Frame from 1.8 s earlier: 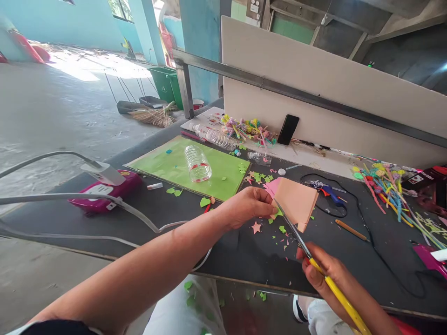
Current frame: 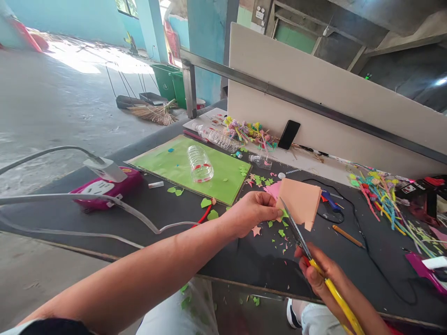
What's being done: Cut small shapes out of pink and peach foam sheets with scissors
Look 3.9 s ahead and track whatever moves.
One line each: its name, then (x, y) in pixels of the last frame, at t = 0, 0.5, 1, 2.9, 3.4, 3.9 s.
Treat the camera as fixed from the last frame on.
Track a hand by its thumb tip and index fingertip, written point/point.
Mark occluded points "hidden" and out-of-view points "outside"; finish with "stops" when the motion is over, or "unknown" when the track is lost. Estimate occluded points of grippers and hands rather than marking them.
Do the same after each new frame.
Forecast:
right hand: (309, 263)/(295, 255) (309, 261)/(291, 253) (302, 258)/(293, 253) unknown

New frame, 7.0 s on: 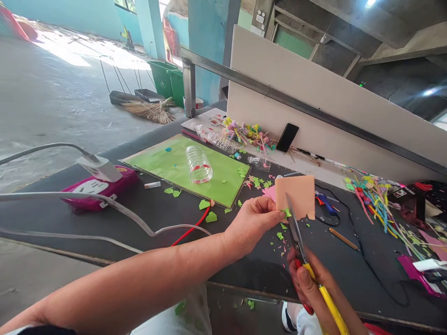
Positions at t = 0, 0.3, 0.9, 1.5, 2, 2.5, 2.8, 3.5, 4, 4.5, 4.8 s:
scissors with red and yellow handles: (306, 265) (305, 265) (304, 264) (305, 264) (307, 264) (308, 265) (307, 265) (321, 269) (370, 246) (341, 255) (297, 275)
peach foam sheet: (296, 197) (295, 198) (295, 197) (296, 197) (298, 198) (299, 199) (299, 199) (291, 190) (314, 268) (293, 314) outside
small green star template: (287, 213) (287, 213) (287, 212) (288, 212) (289, 215) (290, 216) (289, 215) (282, 206) (290, 263) (271, 294) (272, 311)
left hand: (288, 213)/(279, 219) (288, 213)/(280, 219) (288, 213)/(280, 220) (288, 214)/(281, 218) (289, 215)/(281, 219) (289, 216)/(284, 219) (289, 215)/(284, 218) (284, 206)/(276, 209) (291, 265)/(285, 259) (267, 286)/(269, 290) (264, 298)/(264, 306)

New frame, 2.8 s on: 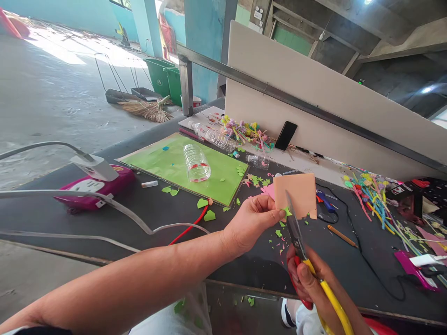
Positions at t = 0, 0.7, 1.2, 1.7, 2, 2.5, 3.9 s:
scissors with red and yellow handles: (305, 262) (318, 265) (361, 241) (330, 247) (289, 267) hidden (292, 233)
peach foam sheet: (296, 196) (288, 188) (312, 265) (291, 310) outside (295, 316) (294, 294)
small green star template: (287, 212) (280, 203) (288, 260) (269, 290) (270, 308) (278, 297) (281, 272)
left hand: (287, 212)/(281, 216) (282, 204)/(273, 206) (289, 262)/(283, 256) (265, 283)/(267, 287) (262, 295)/(262, 303) (272, 287)/(277, 290) (281, 270)/(283, 268)
right hand: (299, 261)/(291, 261) (315, 271)/(302, 260) (366, 242)/(362, 232) (357, 269)/(334, 250) (295, 325)/(289, 274) unknown

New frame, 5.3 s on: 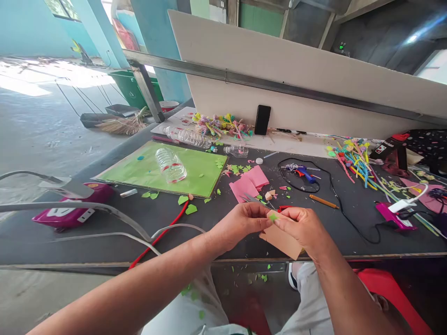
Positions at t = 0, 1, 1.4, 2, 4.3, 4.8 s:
scissors with red and yellow handles: (277, 207) (277, 207) (277, 207) (287, 241) hidden hidden
peach foam sheet: (283, 238) (273, 232) (268, 226) (264, 219) (248, 191) (250, 193)
small green star template: (272, 218) (266, 220) (258, 213) (253, 208) (230, 188) (233, 189)
left hand: (274, 222)/(274, 220) (266, 218)/(260, 221) (258, 210)/(251, 213) (253, 205)/(249, 210) (227, 189)/(227, 195) (231, 190)/(237, 189)
right hand: (273, 217)/(276, 227) (278, 229)/(278, 219) (287, 217)/(286, 213) (293, 236)/(283, 214) unknown

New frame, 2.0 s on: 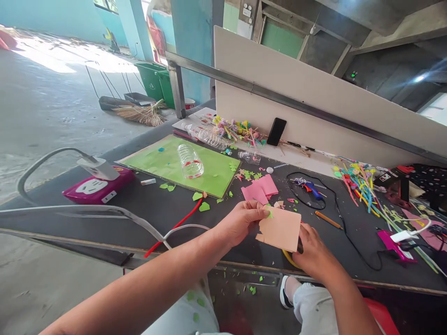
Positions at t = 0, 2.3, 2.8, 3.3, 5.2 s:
scissors with red and yellow handles: (291, 254) hidden hidden (271, 258) (264, 275)
peach foam sheet: (280, 228) (267, 198) (269, 200) (269, 200) (261, 194)
small green star template: (270, 215) (251, 193) (252, 194) (253, 196) (240, 195)
left hand: (271, 213)/(265, 216) (249, 193)/(247, 199) (252, 195)/(255, 195) (252, 194)/(250, 201) (238, 193)/(237, 201)

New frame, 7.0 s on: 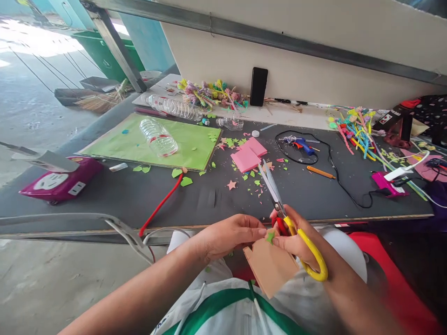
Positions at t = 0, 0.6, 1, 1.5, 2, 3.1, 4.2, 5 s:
scissors with red and yellow handles: (284, 216) (289, 219) (288, 222) (292, 226) (282, 220) (283, 218) (267, 230) (338, 214)
peach foam sheet: (271, 265) (274, 270) (272, 273) (269, 283) (272, 277) (269, 267) (270, 276) (268, 223)
small green star template: (270, 237) (274, 242) (274, 245) (276, 250) (270, 245) (265, 243) hidden (250, 216)
left hand: (270, 232)/(267, 241) (272, 245)/(270, 247) (271, 249)/(269, 252) (272, 255)/(270, 260) (264, 252)/(268, 249) (266, 239)/(260, 245) (266, 252)/(258, 255) (252, 216)/(244, 222)
right hand: (268, 239)/(272, 219) (276, 244)/(277, 225) (274, 247)/(275, 228) (277, 254)/(275, 230) (269, 246)/(271, 228) (276, 236)/(271, 223) (259, 251)/(258, 234) (311, 224)/(313, 199)

